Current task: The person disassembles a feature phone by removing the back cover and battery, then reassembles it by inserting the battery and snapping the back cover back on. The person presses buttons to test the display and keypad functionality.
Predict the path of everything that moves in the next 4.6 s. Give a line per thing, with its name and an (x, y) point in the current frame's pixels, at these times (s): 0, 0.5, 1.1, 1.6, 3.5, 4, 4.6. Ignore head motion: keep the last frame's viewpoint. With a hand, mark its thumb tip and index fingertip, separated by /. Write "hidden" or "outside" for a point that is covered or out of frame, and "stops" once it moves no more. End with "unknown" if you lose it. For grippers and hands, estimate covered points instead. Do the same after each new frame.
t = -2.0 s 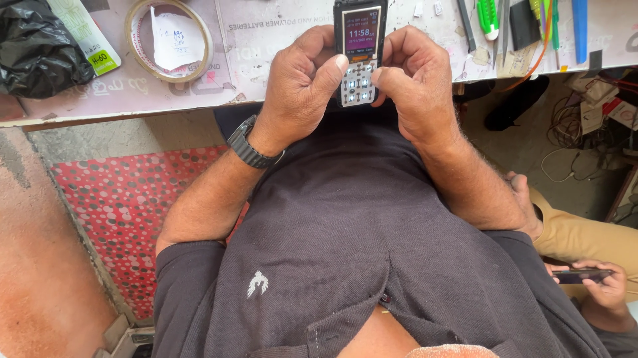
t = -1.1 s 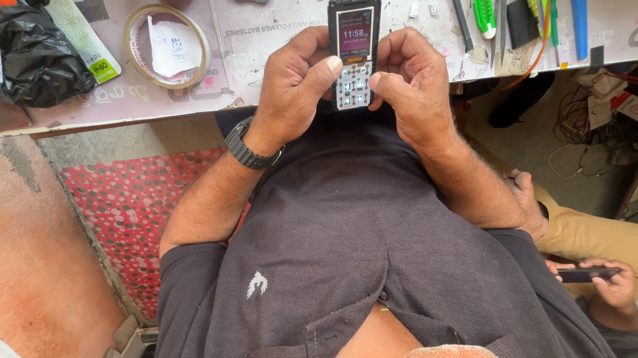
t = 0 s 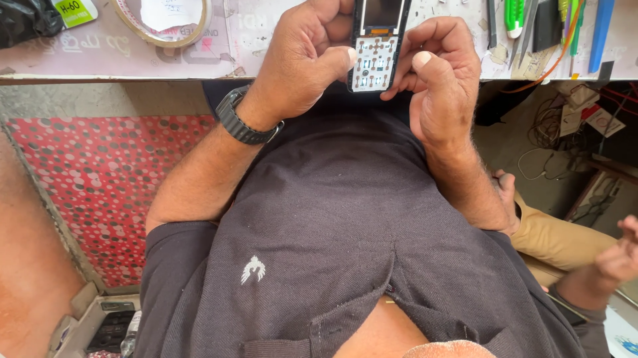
black feature phone body: (379, 32) (380, 32) (384, 38) (384, 37) (360, 20) (371, 44) (369, 50)
left hand: (349, 53)/(371, 16) (350, 50)/(374, 11) (368, 41)/(380, 14) (368, 39)/(380, 15) (375, 59)/outside (373, 57)/outside (372, 53)/(385, 21)
right hand: (423, 55)/(416, 34) (423, 53)/(413, 35) (413, 52)/(406, 39) (411, 54)/(405, 41) unknown

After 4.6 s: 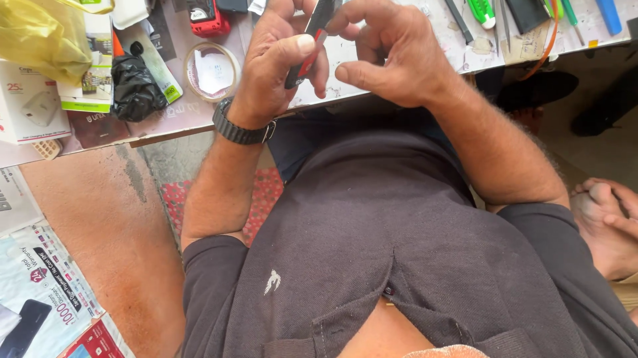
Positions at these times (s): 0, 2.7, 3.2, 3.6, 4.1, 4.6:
black feature phone body: (309, 42) (293, 18) (299, 18) (310, 12) outside outside
dark phone front cover with keypad: hidden (340, 16) (345, 13) outside outside outside
red phone battery: (310, 58) (342, 51) stops
left hand: (305, 42)/(321, 14) (319, 22)/(313, 5) (317, 15)/(313, 0) (275, 2)/outside outside outside
right hand: (343, 69)/(342, 34) outside outside outside outside (289, 18)/outside

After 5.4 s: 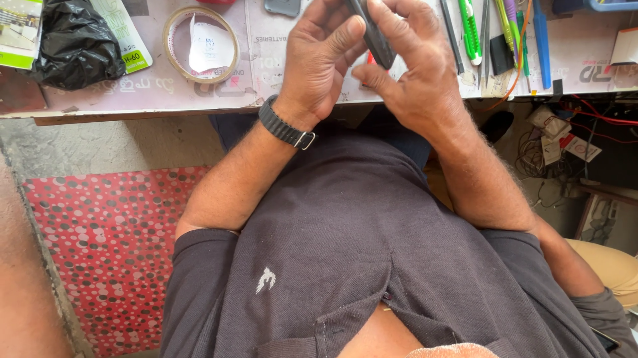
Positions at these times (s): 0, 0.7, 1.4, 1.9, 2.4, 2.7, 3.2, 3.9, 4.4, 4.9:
black feature phone body: (369, 28) (397, 47) (392, 46) (302, 61) (318, 61) (334, 64) (342, 61) (360, 33) (386, 30) (386, 30)
dark phone front cover with keypad: (377, 30) (398, 41) hidden hidden hidden hidden hidden (360, 33) (386, 30) (386, 30)
red phone battery: (369, 62) (369, 62) (369, 62) (369, 62) (389, 58) (388, 58) (410, 58) (431, 46) (431, 61) (439, 82)
left hand: (355, 28)/outside (365, 58)/(366, 23) (350, 24)/(354, 34) (235, 36)/(248, 43) (289, 22)/(322, 34) (315, 26)/(344, 37) (343, 35)/(356, 44) (376, 62)/(363, 19) (353, 50)/(349, 28) (351, 51)/(347, 35)
right hand: (354, 70)/(373, 9) (416, 68)/(416, 37) (416, 37)/(395, 37) (375, 92)/(397, 67) (412, 41)/(407, 46) (413, 38)/(409, 49) (432, 42)/(431, 41) (438, 53)/(444, 27) (408, 75)/(423, 61) (409, 92)/(427, 82)

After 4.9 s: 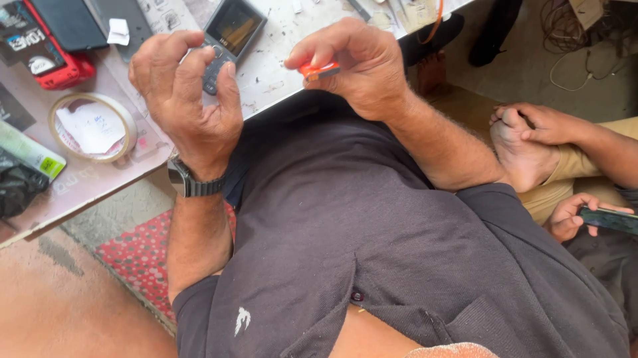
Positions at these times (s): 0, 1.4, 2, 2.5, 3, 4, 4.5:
red phone battery: (319, 70) (305, 44) (317, 37) (314, 40) (314, 45) (318, 31) (317, 30)
left hand: (232, 67)/(214, 56) (236, 60)/(216, 47) (246, 47)/(224, 31) (260, 50)/(233, 28) (274, 57)/(246, 36) (265, 52)/(229, 17) (264, 49)/(229, 20)
right hand: (308, 82)/(319, 65) (294, 58)/(302, 38) (305, 48)/(317, 27) (309, 49)/(319, 24) (306, 53)/(315, 32) (310, 45)/(319, 21) (311, 44)/(318, 19)

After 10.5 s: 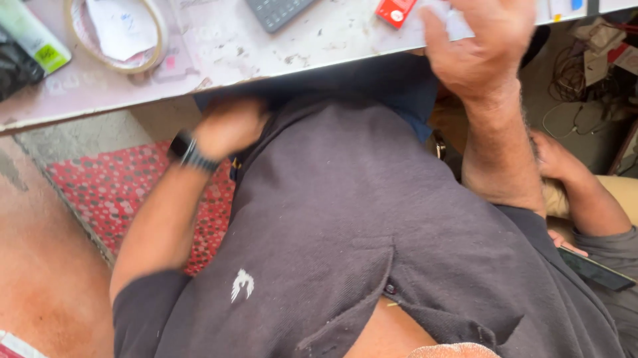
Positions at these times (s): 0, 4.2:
left hand: (276, 113)/(269, 114) outside
right hand: (431, 23)/(439, 2) (325, 12)/outside

